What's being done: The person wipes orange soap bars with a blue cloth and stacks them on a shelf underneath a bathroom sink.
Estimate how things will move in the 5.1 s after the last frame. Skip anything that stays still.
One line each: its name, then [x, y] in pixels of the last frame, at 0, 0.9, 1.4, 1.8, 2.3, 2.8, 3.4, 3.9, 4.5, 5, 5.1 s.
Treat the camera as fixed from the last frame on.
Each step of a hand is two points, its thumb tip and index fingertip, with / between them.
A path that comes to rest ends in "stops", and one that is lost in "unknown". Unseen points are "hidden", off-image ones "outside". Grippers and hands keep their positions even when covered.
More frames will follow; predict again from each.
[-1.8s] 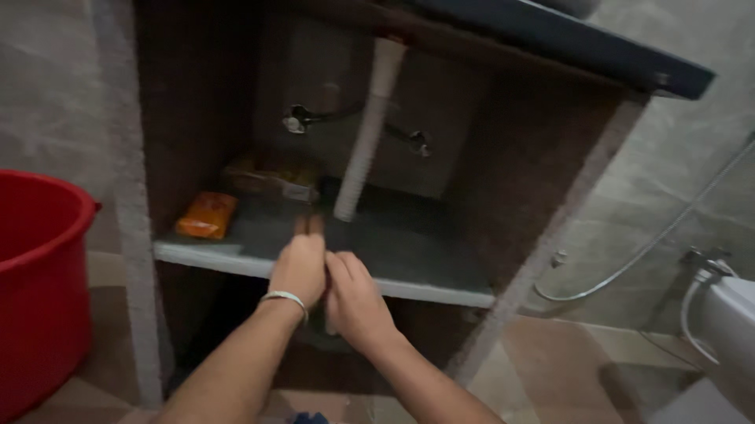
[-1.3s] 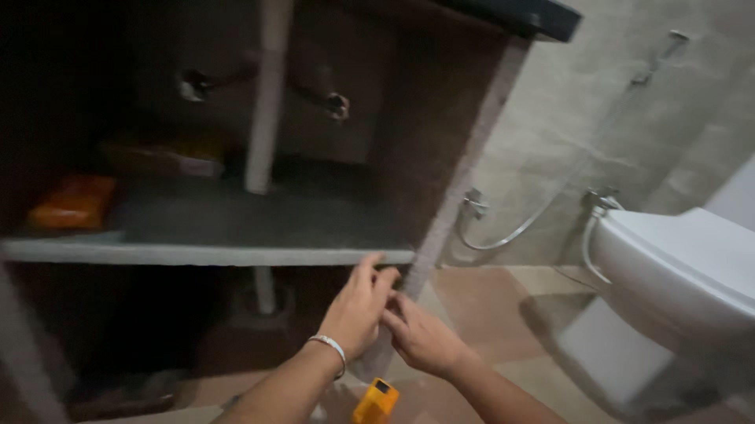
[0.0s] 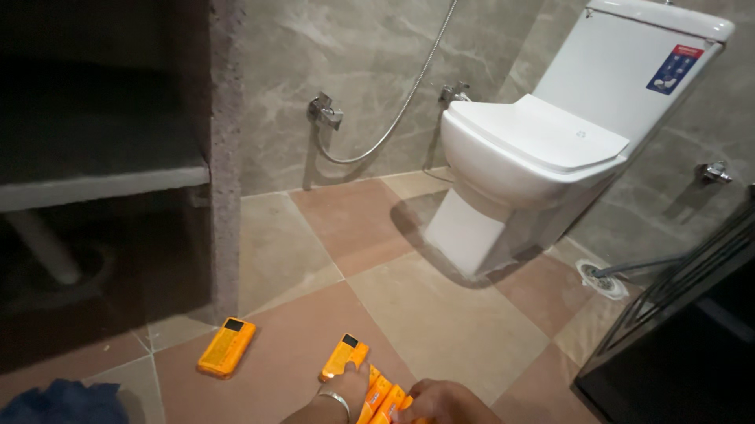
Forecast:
pack of orange soap bars: [385, 403] [376, 412] [250, 401] outside outside outside outside outside outside outside outside
left hand: [359, 398]/[363, 367] outside/[341, 395] outside/[220, 375] outside outside outside outside outside outside outside outside
right hand: [398, 418]/[410, 403] [389, 418]/[379, 387] [261, 401]/[255, 361] outside/[82, 399] outside outside outside outside outside outside outside

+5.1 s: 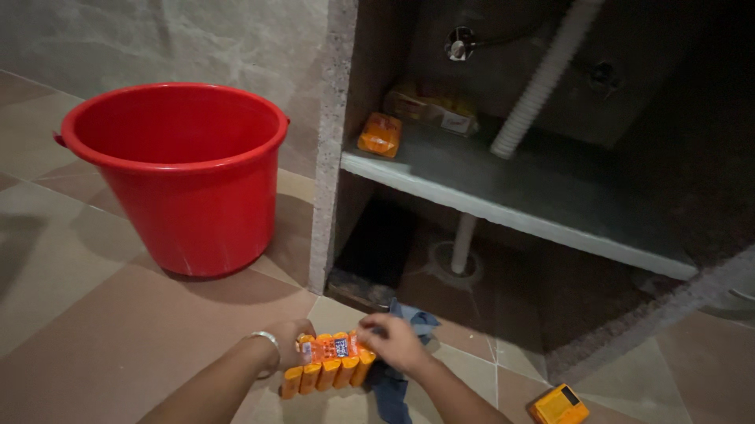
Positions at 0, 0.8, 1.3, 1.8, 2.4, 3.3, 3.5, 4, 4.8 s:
pack of orange soap bars: [326, 362] [329, 363] [303, 377] [303, 379] [326, 373] [319, 360] [316, 361] [311, 361] [308, 352]
blue cloth: [400, 360] [373, 319] [366, 339] [364, 357] [392, 386] [366, 385] [365, 384] [362, 371] [355, 371]
left hand: [310, 360]/[314, 338] [287, 400]/[306, 338] [293, 389]/[301, 343] [291, 395]/[300, 364] [284, 397]/[295, 353] [328, 368]/[336, 314] [327, 357]/[336, 311] [304, 335]/[317, 315] [311, 372]/[310, 312]
right hand: [358, 337]/[364, 325] [376, 327]/[387, 306] [306, 362]/[296, 325] [306, 356]/[313, 322] [374, 391]/[365, 358] [342, 357]/[356, 336] [340, 351]/[350, 335] [333, 331]/[343, 314] [345, 373]/[331, 331]

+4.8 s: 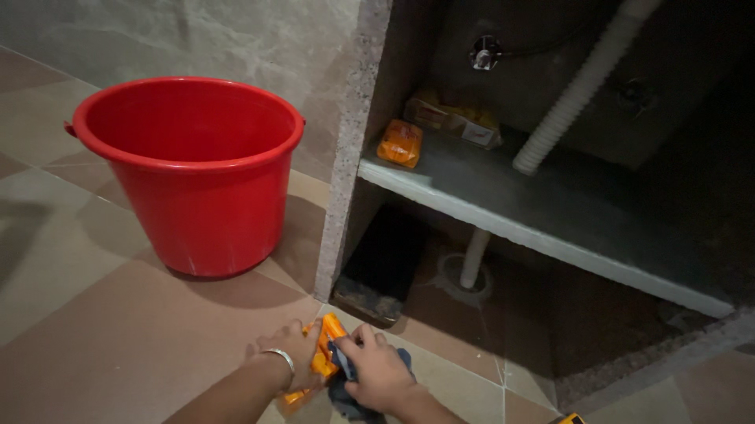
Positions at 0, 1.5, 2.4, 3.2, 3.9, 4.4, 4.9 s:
pack of orange soap bars: [313, 363] [337, 374] [330, 375] [323, 378] [325, 379] [330, 383] [321, 391]
blue cloth: [359, 384] [396, 375] [384, 365] [372, 381] [363, 390] [364, 362] [345, 356]
left hand: [315, 386]/[317, 321] [326, 375]/[305, 333] [303, 341]/[304, 335] [301, 346]/[302, 338] [301, 345]/[300, 339] [298, 346]/[300, 341] [295, 349]/[301, 343]
right hand: [350, 388]/[338, 342] [387, 377]/[401, 336] [365, 387]/[361, 360] [350, 417]/[344, 383] [351, 418]/[343, 392] [354, 376]/[354, 355] [327, 391]/[320, 359]

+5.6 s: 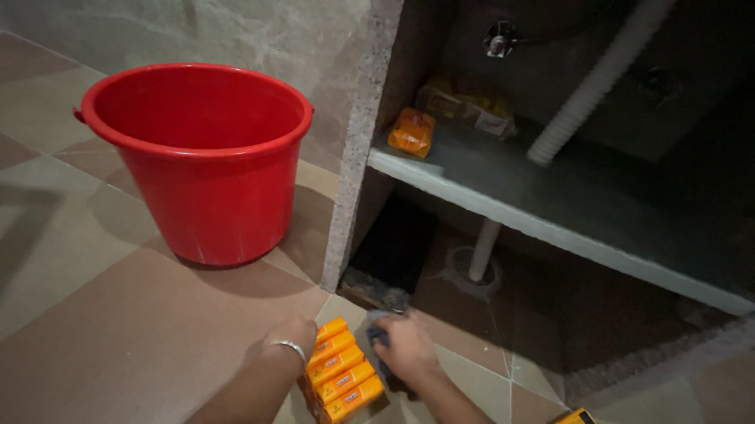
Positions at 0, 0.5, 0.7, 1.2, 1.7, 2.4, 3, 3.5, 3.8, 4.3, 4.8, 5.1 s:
pack of orange soap bars: [341, 372] [346, 384] [344, 375] [335, 377] [314, 372] [315, 367] [338, 337] [329, 353] [329, 340] [326, 342] [328, 334] [327, 333]
blue cloth: [383, 345] [419, 354] [417, 357] [406, 357] [354, 371] [368, 375] [391, 364] [342, 319] [344, 316] [349, 330] [370, 370] [367, 351]
left hand: [307, 335]/[308, 331] [375, 328]/[325, 317] [369, 341]/[306, 328] [356, 361]/[308, 334] [335, 367]/[306, 327] [340, 363]/[325, 313] [360, 349]/[335, 264] [340, 352]/[304, 274] [339, 351]/[302, 276] [333, 355]/[313, 285] stops
right hand: [375, 345]/[375, 325] [395, 374]/[395, 349] [395, 380]/[396, 344] [392, 349]/[405, 325] [352, 335]/[349, 341] [366, 335]/[352, 348] [386, 327]/[372, 323] [340, 337]/[335, 307] [331, 320]/[328, 294] [352, 342]/[336, 316] [351, 335]/[345, 329] [355, 317]/[344, 309]

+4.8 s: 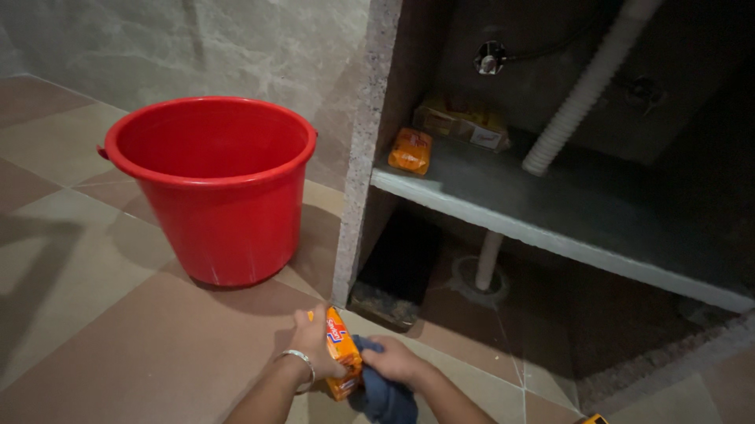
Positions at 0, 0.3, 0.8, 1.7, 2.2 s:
pack of orange soap bars: [339, 352] [338, 351] [338, 353] [331, 330] [344, 333]
blue cloth: [382, 387] [377, 368] [384, 395] [405, 394] [405, 394]
left hand: [344, 374]/[325, 303] [343, 376]/[326, 304] [342, 376]/[326, 304] [342, 363]/[304, 281] [344, 300]/[326, 295]
right hand: [362, 352]/[356, 346] [365, 334]/[354, 327] [374, 388]/[371, 375] [318, 369]/[350, 310] [333, 347]/[362, 303]

